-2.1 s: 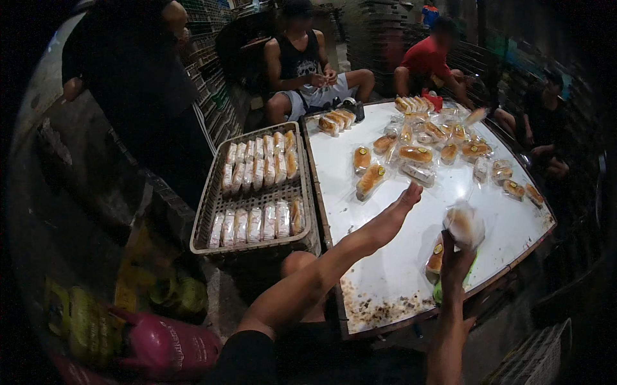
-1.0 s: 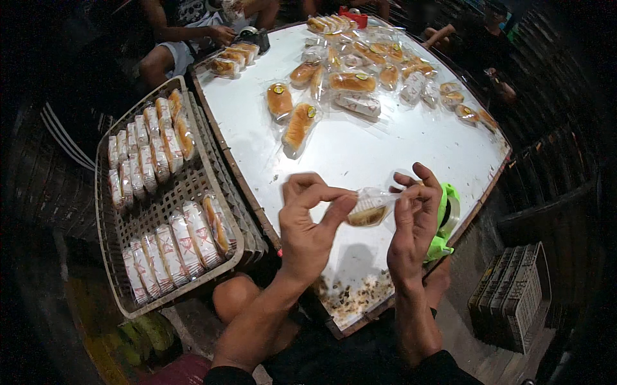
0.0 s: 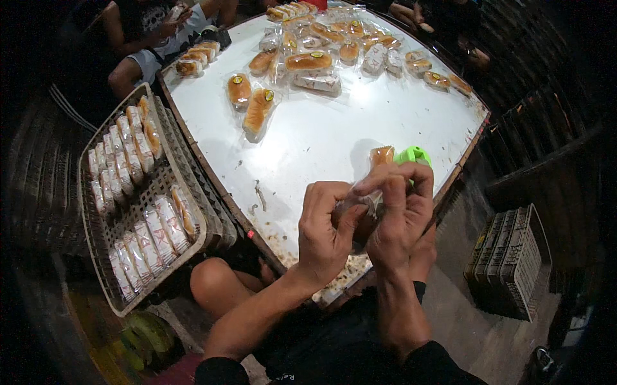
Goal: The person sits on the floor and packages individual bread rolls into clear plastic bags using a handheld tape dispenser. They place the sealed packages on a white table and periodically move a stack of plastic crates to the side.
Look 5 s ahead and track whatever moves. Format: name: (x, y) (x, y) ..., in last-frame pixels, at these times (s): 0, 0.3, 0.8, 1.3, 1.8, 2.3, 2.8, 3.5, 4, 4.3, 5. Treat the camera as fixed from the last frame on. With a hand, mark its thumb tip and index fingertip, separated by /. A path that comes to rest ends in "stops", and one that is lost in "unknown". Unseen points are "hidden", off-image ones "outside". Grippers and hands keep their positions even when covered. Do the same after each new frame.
bread roll in clear bag: (359, 219) (347, 211) (331, 225) (344, 230) (354, 228) (346, 223) (358, 228) (367, 166) stops
bread roll in clear bag: (316, 83) (316, 83) (316, 83) (316, 83) (316, 83) (316, 83) (316, 83) (316, 83) (315, 86) (350, 159) (332, 210)
left hand: (368, 206)/(353, 190) (335, 189)/(340, 197) (335, 184)/(326, 198) (323, 185)/(308, 171) (344, 182)/(330, 162) (339, 194)/(322, 171) (338, 181)/(326, 168) (375, 162)/(357, 161) (324, 146)/(286, 126) (319, 133)/(337, 141) (309, 189)/(317, 200)
right hand: (395, 178)/(393, 174) (350, 208)/(367, 171) (341, 203)/(349, 194) (399, 187)/(413, 172) (422, 218)/(421, 224) (346, 204)/(359, 179) (382, 197)/(384, 187) (409, 137)/(403, 133) (318, 94)/(318, 94) (360, 157)/(379, 127) (355, 234)/(366, 227)

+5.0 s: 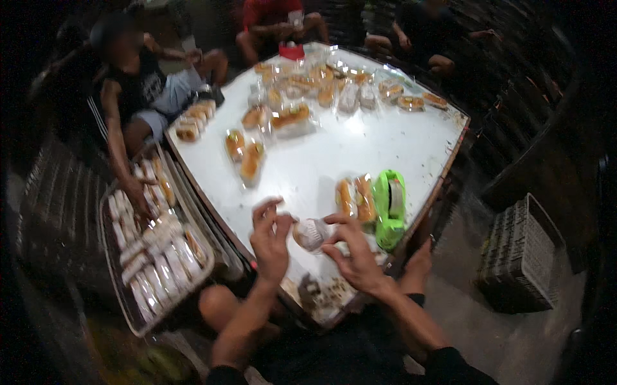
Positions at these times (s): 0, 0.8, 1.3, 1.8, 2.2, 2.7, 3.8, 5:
bread roll in clear bag: (310, 234) (318, 253) (325, 238) (306, 239) (312, 250) (317, 237) (312, 236) (327, 199)
left hand: (285, 217)/(295, 226) (288, 208)/(299, 220) (331, 224)/(323, 214) (302, 213)/(307, 212) (317, 216)/(312, 222) (305, 218)/(292, 224) (300, 212)/(293, 219) (320, 191)/(310, 188)
right hand: (325, 248)/(333, 241) (336, 219)/(335, 218) (340, 209)/(341, 200) (307, 229)/(308, 210) (319, 226)/(327, 219) (364, 206)/(375, 194) (317, 221)/(323, 196) (375, 191)/(371, 179)

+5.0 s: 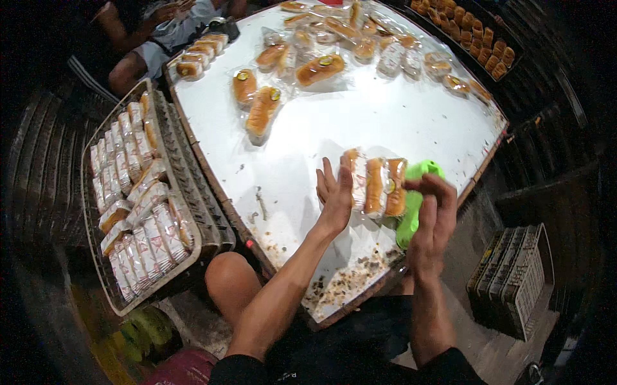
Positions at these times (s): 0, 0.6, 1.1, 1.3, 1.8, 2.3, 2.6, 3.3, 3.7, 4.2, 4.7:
bread roll in clear bag: (262, 113) (264, 121) (317, 229) (376, 258) (336, 235) (346, 234) (321, 256) (350, 237) (311, 269) (322, 241) (336, 255)
left hand: (347, 169)/(332, 158) (171, 176)/(188, 162) (284, 190)/(297, 184) (373, 235)/(358, 231) (305, 204)/(325, 197) (340, 243)/(314, 241) (291, 208)/(287, 211) (282, 303)/(286, 269) (274, 193)/(285, 192) (303, 194)/(325, 201) (332, 206)/(328, 198)
right hand: (427, 199)/(422, 177) (270, 116)/(264, 102) (345, 210)/(341, 197) (403, 242)/(395, 247) (355, 220)/(373, 196) (380, 236)/(373, 231) (379, 221)/(364, 218) (381, 263)/(388, 258) (362, 232)/(356, 220) (333, 222)/(361, 179) (346, 230)/(351, 220)

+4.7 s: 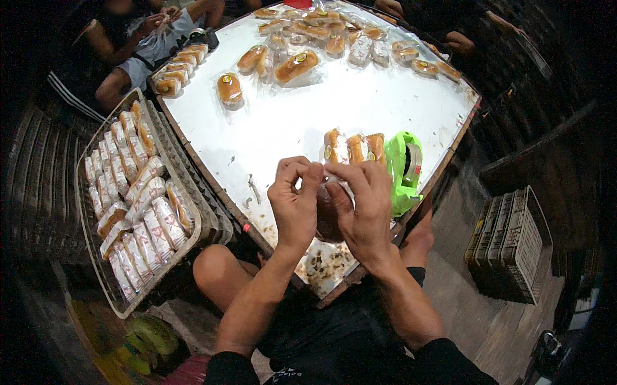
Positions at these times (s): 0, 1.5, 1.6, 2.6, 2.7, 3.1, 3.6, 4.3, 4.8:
bread roll in clear bag: (328, 212) (332, 219) (333, 218) (305, 151) (298, 155) (305, 153) (319, 158) stops
beige perforated plastic crate: (520, 244) (520, 244) (520, 244) (530, 241) (526, 240) (532, 237) (497, 180) (96, 206) (116, 201)
left hand: (318, 165)/(314, 164) (317, 186)/(307, 185) (323, 189)/(312, 187) (296, 137)/(280, 135) (286, 139)/(274, 136) (293, 142)/(281, 139) (253, 123)/(246, 107) (89, 339)/(91, 312) (102, 321)/(103, 314)
right hand: (334, 187)/(336, 175) (331, 191)/(333, 177) (332, 194)/(330, 182) (519, 264)/(511, 279) (516, 262)/(507, 276) (513, 266)/(508, 268) (489, 288)/(492, 275) (169, 215)/(161, 175) (173, 208)/(174, 183)

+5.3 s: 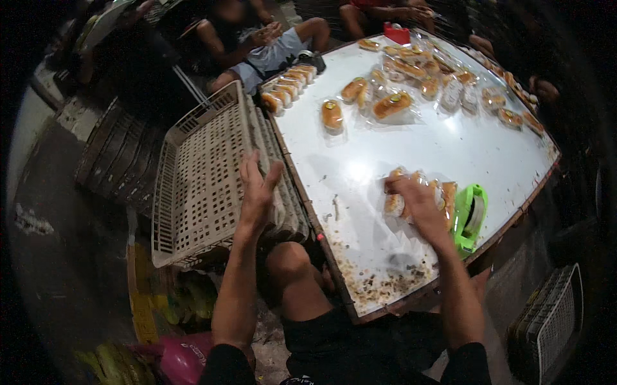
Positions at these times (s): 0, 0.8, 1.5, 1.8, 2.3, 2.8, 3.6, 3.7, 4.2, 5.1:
bread roll in clear bag: (392, 105) (385, 106) (376, 141) (431, 213) (425, 199) (402, 198) (399, 176) (397, 186) (413, 189) (391, 170)
left hand: (265, 167)/(243, 151) (410, 174)/(394, 152) (349, 133)/(354, 136) (425, 168)/(423, 171) (400, 148)/(407, 159) (394, 140)/(397, 158) (394, 143)/(398, 155) (396, 144)/(397, 157) (413, 159)/(407, 165) (376, 141)/(374, 140)
right hand: (399, 188)/(389, 187) (392, 99)/(394, 84) (380, 137)/(386, 113) (451, 184)/(449, 181) (458, 185)/(455, 184) (428, 155)/(428, 154) (397, 160)/(411, 141) (397, 167)/(408, 149) (417, 176)/(421, 166) (475, 236)/(475, 246)

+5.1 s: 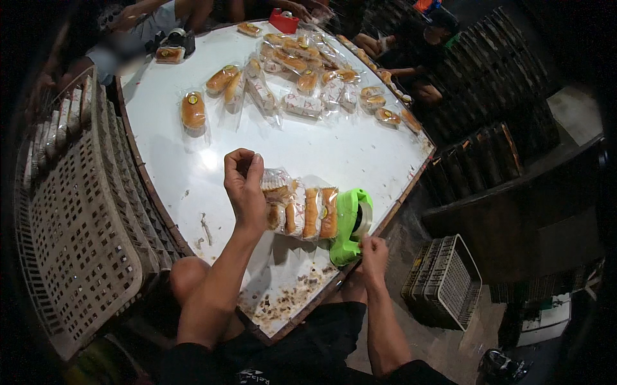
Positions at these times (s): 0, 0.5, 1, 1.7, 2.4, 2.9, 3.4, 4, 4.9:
bread roll in clear bag: (275, 188) (288, 213) (275, 248) (254, 205) (249, 204) stops
bread roll in clear bag: (260, 94) (260, 94) (260, 94) (260, 94) (254, 102) (297, 234) (329, 263) (293, 280) (292, 280)
left hand: (258, 155)/(254, 153) (283, 174)/(280, 170) (281, 217)/(273, 202) (269, 183)/(238, 175) (201, 173)/(194, 171) (274, 206)/(277, 202) (315, 255)/(300, 253) (271, 214)/(269, 217) (292, 220)/(286, 230)
right hand: (360, 236)/(360, 243) (324, 256)/(320, 267) (276, 239)/(282, 217) (322, 180)/(316, 178) (259, 111)/(276, 113) (296, 238)/(316, 211) (346, 248)/(350, 244) (339, 237)/(334, 234) (302, 243)/(310, 222)

